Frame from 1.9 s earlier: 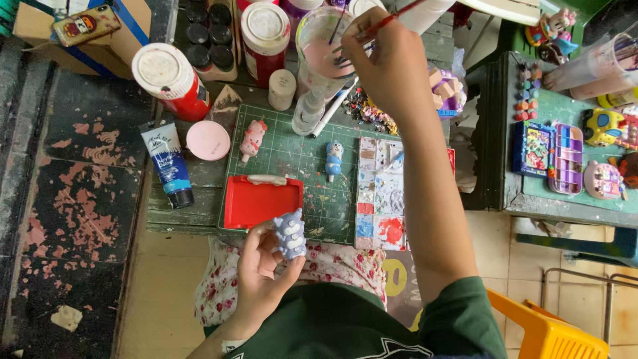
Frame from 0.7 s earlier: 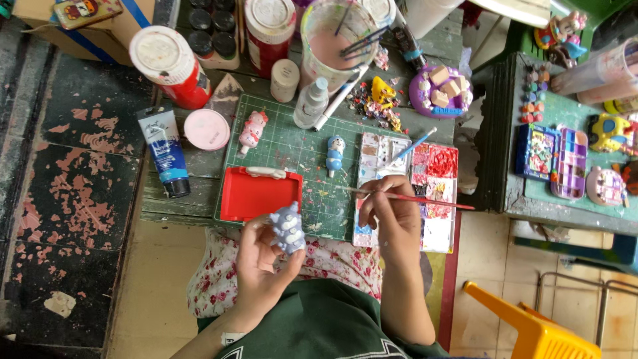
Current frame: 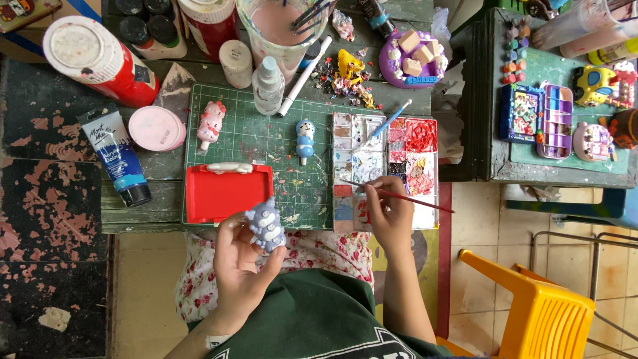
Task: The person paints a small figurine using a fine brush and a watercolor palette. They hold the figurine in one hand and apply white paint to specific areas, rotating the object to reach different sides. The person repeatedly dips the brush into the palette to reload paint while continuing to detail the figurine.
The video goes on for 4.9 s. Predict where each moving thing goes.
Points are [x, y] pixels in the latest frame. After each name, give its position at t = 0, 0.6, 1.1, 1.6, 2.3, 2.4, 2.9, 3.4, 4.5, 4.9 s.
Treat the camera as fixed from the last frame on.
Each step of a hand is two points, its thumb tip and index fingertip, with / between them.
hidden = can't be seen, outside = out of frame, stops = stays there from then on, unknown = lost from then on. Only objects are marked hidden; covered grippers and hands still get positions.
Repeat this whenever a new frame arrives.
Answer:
lavender and white figurine: [266, 225] [268, 226] [277, 228] [292, 235] stops
red-handled fine paintbrush: [397, 196] [390, 208] [411, 221] [383, 256] [385, 261] [384, 261] [389, 254] [395, 250] [391, 261] [392, 262]
left hand: [282, 251]/[254, 214] [282, 252]/[256, 215] [291, 253]/[269, 217] [304, 263]/[279, 220] stops
right hand: [369, 188]/[374, 186] [359, 196]/[362, 190] [368, 210]/[371, 207] [337, 245]/[349, 239] [338, 244]/[351, 238] [335, 245]/[348, 238] [343, 239]/[355, 231] [350, 236]/[362, 229] [335, 245]/[349, 237] [341, 246]/[354, 237]

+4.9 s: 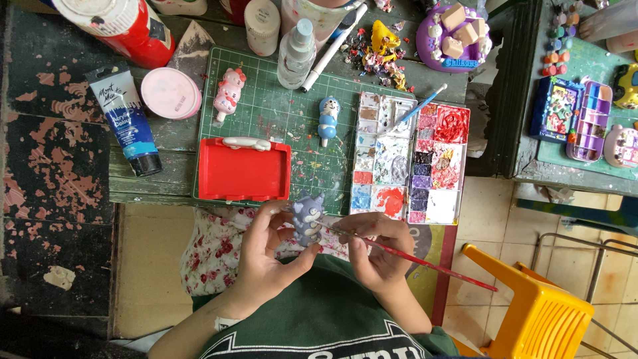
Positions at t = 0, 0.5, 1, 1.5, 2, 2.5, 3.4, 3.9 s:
lavender and white figurine: [307, 220] [306, 221] [306, 221] [307, 222] [307, 222] [306, 219] [299, 209] [296, 214]
red-handled fine paintbrush: [407, 256] [409, 254] [411, 253] [406, 255] [410, 255] [429, 253] [401, 240] [400, 248]
left hand: [316, 251]/[294, 204] [314, 250]/[293, 202] [313, 251]/[291, 201] [314, 253]/[290, 202] [314, 252]/[292, 202] [312, 249]/[294, 201] [308, 239]/[290, 191] [310, 242]/[288, 195]
right hand: [355, 234]/[369, 227] [354, 231]/[370, 226] [357, 230]/[371, 227] [351, 235]/[365, 228] [354, 232]/[368, 227] [376, 228]/[389, 223] [356, 232]/[366, 227] [355, 233]/[367, 229]

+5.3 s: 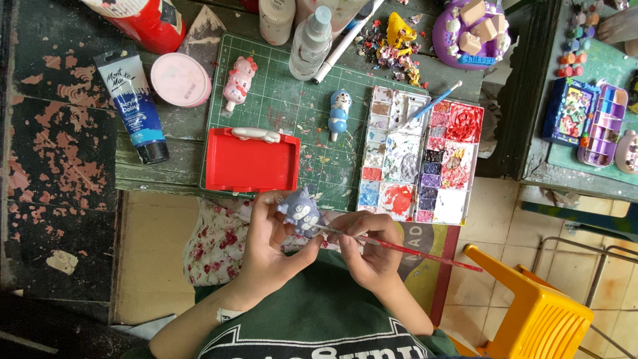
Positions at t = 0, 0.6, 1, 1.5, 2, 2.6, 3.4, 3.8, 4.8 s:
red-handled fine paintbrush: [397, 248] [398, 265] [398, 266] [401, 266] [408, 267] [398, 268] [402, 246] [357, 243] [373, 245]
left hand: [317, 244]/[292, 191] [319, 244]/[292, 191] [319, 243]/[294, 193] [319, 243]/[293, 194] [318, 245]/[290, 192] [319, 244]/[292, 193] [317, 237]/[293, 195] [314, 232]/[285, 191] [287, 228]/[305, 193]
right hand: [345, 236]/[358, 230] [347, 241]/[357, 236] [342, 240]/[351, 236] [347, 240]/[359, 236] [360, 242]/[370, 239] [344, 238]/[355, 235] [375, 219]/[372, 214] [322, 229]/[338, 219] [343, 213]/[346, 203]

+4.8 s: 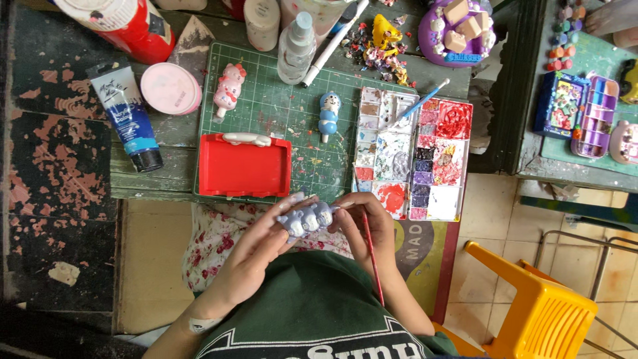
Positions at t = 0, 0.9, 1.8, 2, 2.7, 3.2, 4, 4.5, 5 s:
lavender and white figurine: [305, 219] [256, 198] [271, 201] [283, 211] [295, 227] [295, 228] [295, 226] [286, 222] [287, 220]
red-handled fine paintbrush: [370, 244] [416, 194] [408, 181] [452, 199] [420, 259] [420, 277] [402, 300] [423, 187] [414, 187]
left hand: [282, 230]/[299, 196] [229, 206]/[242, 190] [250, 211]/[264, 198] [260, 216]/[277, 201] [277, 235]/[286, 216] [277, 236]/[289, 219] [277, 233]/[292, 222] [266, 230]/[280, 210] [268, 227]/[281, 207]
right hand: [339, 213]/[341, 204] [384, 178]/[391, 178] [374, 169]/[383, 169] [402, 178]/[401, 176] [352, 244]/[358, 239] [358, 248]/[361, 244] [344, 253]/[347, 254] [382, 172]/[390, 170] [379, 172]/[387, 171]

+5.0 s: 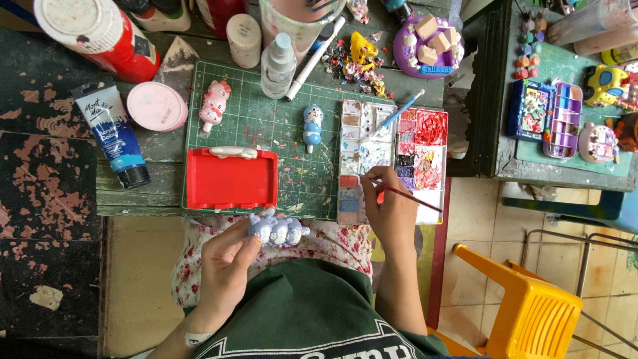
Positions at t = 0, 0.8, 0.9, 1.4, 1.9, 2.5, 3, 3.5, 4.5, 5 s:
red-handled fine paintbrush: [399, 192] [401, 272] [400, 273] [399, 274] [408, 269] [400, 268] [402, 270] [401, 272] [404, 278] [403, 284]
left hand: [258, 238]/[270, 217] [265, 240]/[279, 223] [266, 241]/[278, 221] [267, 242]/[280, 231] stops
right hand: [364, 180]/[372, 178] [341, 255]/[354, 248] [340, 255]/[353, 249] [337, 256]/[350, 249] [346, 252]/[358, 246] [345, 252]/[358, 245] [345, 252]/[358, 246] [344, 252]/[356, 245] [343, 254]/[351, 257] [338, 258]/[348, 253]

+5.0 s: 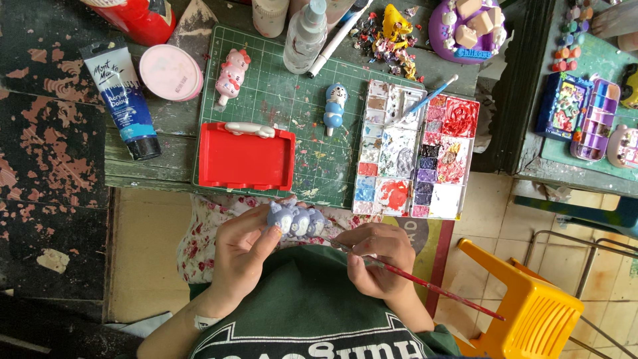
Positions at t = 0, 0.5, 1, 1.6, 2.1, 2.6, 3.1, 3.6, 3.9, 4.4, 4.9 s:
lavender and white figurine: [296, 220] [296, 220] [294, 219] [274, 211] [272, 201] [293, 202] [302, 212] [304, 216] stops
red-handled fine paintbrush: [417, 280] [421, 280] [423, 272] [436, 191] [414, 186] [422, 235] [398, 264] [400, 269] stops
left hand: [278, 229]/[290, 212] [278, 228]/[290, 211] [276, 228]/[288, 212] [243, 206]/[264, 195] [243, 201]/[263, 192] [278, 219]/[279, 202] [293, 239]/[282, 219] [296, 244]/[283, 223] [298, 246]/[285, 224] stops
right hand: [350, 248]/[361, 244] [355, 248]/[363, 249] [359, 243]/[373, 237] [396, 169]/[402, 168] [375, 167]/[384, 165] [375, 204]/[377, 201] [349, 225]/[369, 230] [350, 231]/[368, 233] [346, 231]/[365, 233] stops

